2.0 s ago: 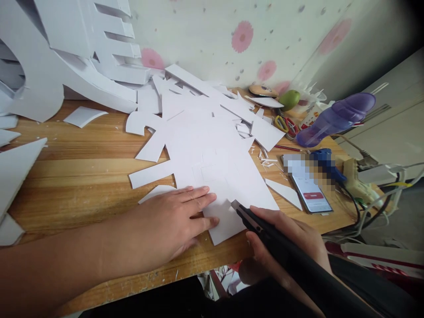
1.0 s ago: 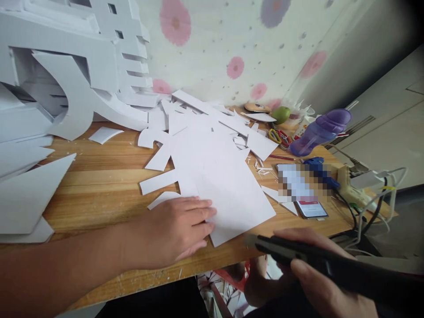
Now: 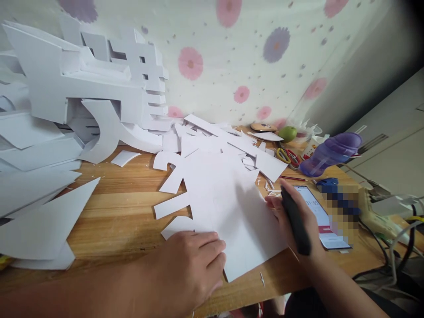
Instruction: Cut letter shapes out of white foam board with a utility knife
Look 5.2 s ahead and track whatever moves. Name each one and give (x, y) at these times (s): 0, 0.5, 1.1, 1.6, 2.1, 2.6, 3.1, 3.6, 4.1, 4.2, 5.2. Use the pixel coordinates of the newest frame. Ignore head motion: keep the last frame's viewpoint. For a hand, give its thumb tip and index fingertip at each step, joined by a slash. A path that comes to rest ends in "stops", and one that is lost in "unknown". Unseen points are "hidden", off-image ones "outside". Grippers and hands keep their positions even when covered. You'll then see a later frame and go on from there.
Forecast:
black utility knife: (295, 219) (282, 214) (308, 226) (273, 265) (265, 264) (273, 279) (287, 297) outside (358, 316) (345, 295) (244, 177)
large notched white foam board sheet: (222, 201) (221, 204) (226, 208) (221, 204) (220, 203) (222, 206) (220, 206) (221, 208) (226, 213) (224, 211) (220, 212)
left hand: (221, 275)/(223, 268) outside/(238, 286) (215, 286)/(220, 254) (214, 281)/(220, 250) (217, 282)/(222, 250) (214, 279)/(220, 251) (208, 277)/(218, 251) (208, 275)/(218, 250) (216, 270)/(218, 251) (219, 276)/(222, 246) (219, 293)/(223, 238)
right hand: (273, 199)/(279, 183) (264, 201)/(275, 186) (277, 210)/(269, 187) (233, 239)/(229, 220) (229, 240)/(225, 221) (234, 248)/(224, 229) (243, 262)/(232, 242) (265, 296)/(253, 271) (304, 293)/(295, 270) (299, 279)/(292, 257) (220, 188)/(230, 190)

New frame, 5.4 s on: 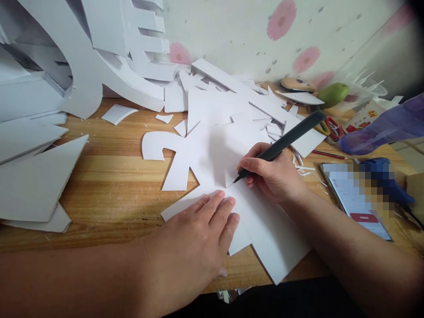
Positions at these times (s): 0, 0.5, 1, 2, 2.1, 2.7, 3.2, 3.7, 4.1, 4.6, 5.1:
black utility knife: (278, 147) (276, 146) (270, 143) (272, 142) (272, 143) (276, 138) (279, 138) (279, 138) (410, 141) (416, 206) outside
large notched white foam board sheet: (232, 185) (231, 186) (232, 186) (233, 186) (232, 188) (232, 187) (233, 187) (233, 186) (243, 182) (247, 188) (203, 233)
left hand: (227, 268)/(234, 215) (227, 269)/(234, 216) (227, 268)/(235, 216) (221, 272)/(233, 220) (221, 273)/(232, 219) (222, 275)/(234, 218) (226, 268)/(235, 217) (225, 271)/(233, 218) (229, 265)/(233, 220) (212, 216)/(206, 193) (199, 179)/(189, 161)
right hand: (237, 160)/(248, 163) (232, 165)/(243, 166) (232, 164)/(242, 170) (234, 163)/(244, 168) (235, 163)/(246, 168) (240, 158)/(250, 166) (242, 156)/(250, 164) (242, 156)/(249, 164) (336, 141)/(329, 158) (362, 192)/(353, 204) unknown

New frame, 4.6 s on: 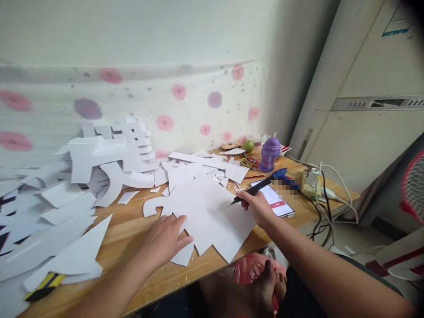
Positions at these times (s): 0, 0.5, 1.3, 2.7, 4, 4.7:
black utility knife: (254, 189) (237, 268) (235, 246) (225, 222) (218, 232) (220, 234)
large notched white foam board sheet: (204, 210) (189, 253) (187, 249) (191, 238) stops
left hand: (187, 231)/(184, 222) (178, 214)/(173, 207) (188, 215)/(190, 205) (199, 271)/(200, 233) (198, 270)/(200, 235) (198, 268)/(200, 235)
right hand: (236, 191)/(242, 198) (223, 265)/(226, 272) (212, 259)/(213, 255) (206, 221)/(207, 215) (203, 224)/(202, 221) (208, 228)/(207, 228)

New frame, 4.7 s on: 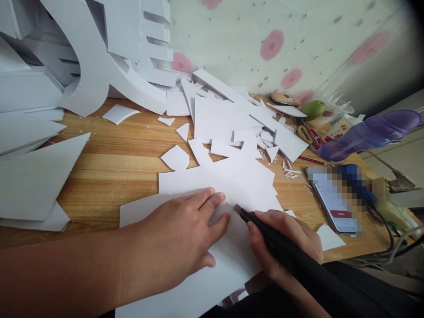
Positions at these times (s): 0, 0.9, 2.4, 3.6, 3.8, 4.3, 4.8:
black utility knife: (298, 262) (324, 231) (283, 192) (305, 189) (305, 187) (308, 199) (284, 252)
large notched white foam board sheet: (213, 216) (209, 211) (213, 218) (216, 215) (215, 214) (205, 217) (201, 214)
left hand: (217, 260)/(227, 215) (211, 259)/(221, 227) (206, 280)/(226, 248) (212, 275)/(225, 247) (213, 272)/(223, 247) (210, 280)/(225, 246) (219, 294)/(227, 246)
right hand: (255, 224)/(259, 228) (249, 209)/(253, 209) (240, 212)/(237, 207) (258, 209)/(256, 204) (258, 209)/(255, 204) (249, 192)/(250, 183) (221, 212)/(226, 200)

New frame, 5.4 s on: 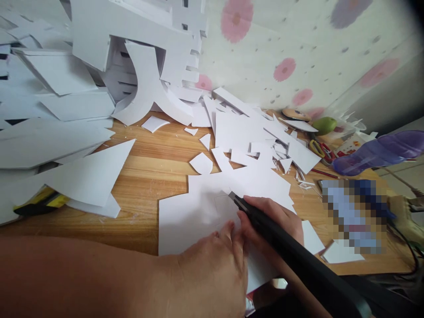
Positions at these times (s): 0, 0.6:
black utility knife: (295, 254) (290, 269)
left hand: (242, 281)/(247, 242) (242, 289)/(247, 258)
right hand: (242, 213)/(242, 204) (242, 224)/(242, 213)

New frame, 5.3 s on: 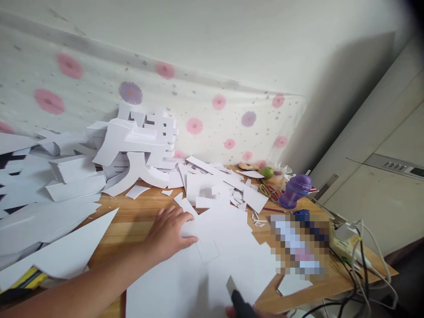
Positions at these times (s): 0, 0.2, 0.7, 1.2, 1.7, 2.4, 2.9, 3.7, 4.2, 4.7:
black utility knife: hidden (296, 291) (265, 237) (289, 229) (287, 255) (284, 264) (289, 277) (304, 315) outside outside
large notched white foam board sheet: (205, 261) (218, 255) (223, 234) (221, 236) (215, 232) (215, 229) (217, 231) (220, 231) (223, 232) (220, 234)
left hand: (193, 236)/(191, 223) (191, 225)/(191, 214) (202, 256)/(202, 246) (205, 311)/(219, 267) (211, 308)/(219, 267) (215, 294)/(220, 267) (215, 293)/(222, 274) (205, 307)/(220, 273) (207, 305)/(221, 270) (210, 306)/(222, 271)

